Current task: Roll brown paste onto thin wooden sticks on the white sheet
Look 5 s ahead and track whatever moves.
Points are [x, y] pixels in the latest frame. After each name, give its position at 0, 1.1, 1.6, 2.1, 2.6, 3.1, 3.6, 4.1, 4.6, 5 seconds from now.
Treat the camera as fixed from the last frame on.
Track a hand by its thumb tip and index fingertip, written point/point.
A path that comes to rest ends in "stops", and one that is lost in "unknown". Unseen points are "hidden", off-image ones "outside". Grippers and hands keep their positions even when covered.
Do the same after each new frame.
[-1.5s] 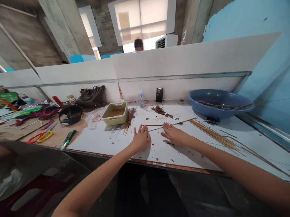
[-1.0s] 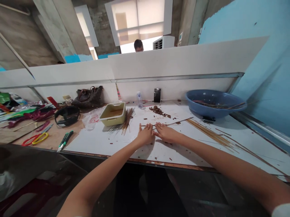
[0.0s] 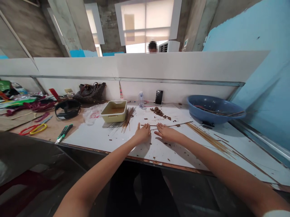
left hand: [149, 130]/[150, 125] [148, 127]/[147, 122] [149, 127]/[146, 121] [148, 127]/[146, 122] [146, 126]/[145, 122] [145, 129]/[144, 123] [143, 129]/[144, 123] [153, 130]/[153, 124] [151, 131]/[151, 123] [150, 129]/[150, 123]

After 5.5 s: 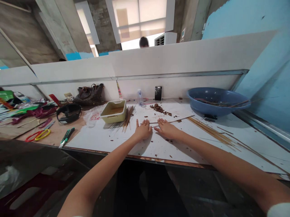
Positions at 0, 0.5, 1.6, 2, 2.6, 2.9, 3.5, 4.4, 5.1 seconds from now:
left hand: [150, 127]/[150, 121] [150, 128]/[148, 122] [147, 128]/[146, 122] [146, 128]/[145, 122] [145, 126]/[145, 121] [145, 129]/[145, 123] [144, 128]/[145, 123] [153, 130]/[152, 122] [152, 127]/[150, 120]

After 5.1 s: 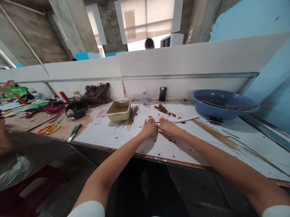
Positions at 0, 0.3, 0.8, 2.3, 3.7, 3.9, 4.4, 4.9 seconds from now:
right hand: [156, 127]/[158, 121] [158, 132]/[159, 124] [158, 132]/[160, 123] [160, 128]/[160, 121] [161, 129]/[162, 121] [161, 127]/[163, 121] stops

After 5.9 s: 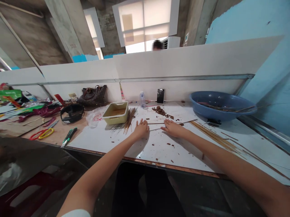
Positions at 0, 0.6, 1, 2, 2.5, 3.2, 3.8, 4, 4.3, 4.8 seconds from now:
left hand: [148, 127]/[147, 122] [147, 127]/[147, 122] [146, 136]/[147, 129] [158, 131]/[153, 124] [156, 130]/[153, 124] [156, 129]/[152, 123] [155, 127]/[152, 122] [155, 131]/[153, 125] [157, 135]/[153, 128] [155, 141]/[154, 134]
right hand: [161, 129]/[163, 122] [161, 129]/[162, 122] [171, 138]/[169, 129] [161, 134]/[161, 125] [162, 133]/[161, 124] [161, 130]/[162, 124] [161, 128]/[162, 123] [164, 132]/[164, 126] [175, 127]/[172, 123] [172, 125]/[171, 126]

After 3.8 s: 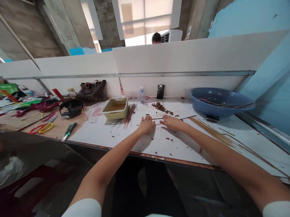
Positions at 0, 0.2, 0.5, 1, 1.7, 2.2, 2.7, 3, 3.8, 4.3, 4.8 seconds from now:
paste-coated wooden stick: [159, 118] [159, 120] [160, 121] [158, 122] [159, 113] [160, 114] [159, 113] [158, 114] [157, 114] [151, 114] [141, 110]
left hand: [154, 123]/[151, 118] [154, 127]/[152, 121] [156, 130]/[152, 123] [154, 136]/[153, 130] [156, 125]/[157, 126] [143, 108]/[143, 110] [143, 109]/[141, 110] [141, 109]/[140, 111] [142, 111]/[140, 111] [150, 113]/[148, 117] [140, 108]/[138, 111]
right hand: [160, 123]/[161, 119] [163, 127]/[163, 121] [174, 122]/[171, 118] [171, 121]/[170, 122] [171, 119]/[172, 123] [169, 121]/[170, 125] [169, 121]/[171, 125] [169, 122]/[170, 125] [169, 123]/[169, 125] [167, 124]/[165, 125] [170, 119]/[169, 123]

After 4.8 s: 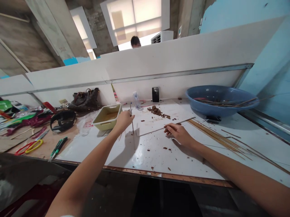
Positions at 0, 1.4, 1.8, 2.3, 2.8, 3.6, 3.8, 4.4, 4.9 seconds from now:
bare thin wooden stick: hidden hidden hidden [188, 117] [166, 126] [172, 116] [173, 115] [181, 108] [178, 110]
left hand: [134, 116]/[131, 120] [152, 122]/[152, 122] [151, 122]/[152, 122] [152, 122]/[153, 122] [159, 127]/[158, 124] [150, 120]/[151, 115] [150, 113]/[150, 111] [173, 117]/[172, 115] [157, 109]/[153, 109]

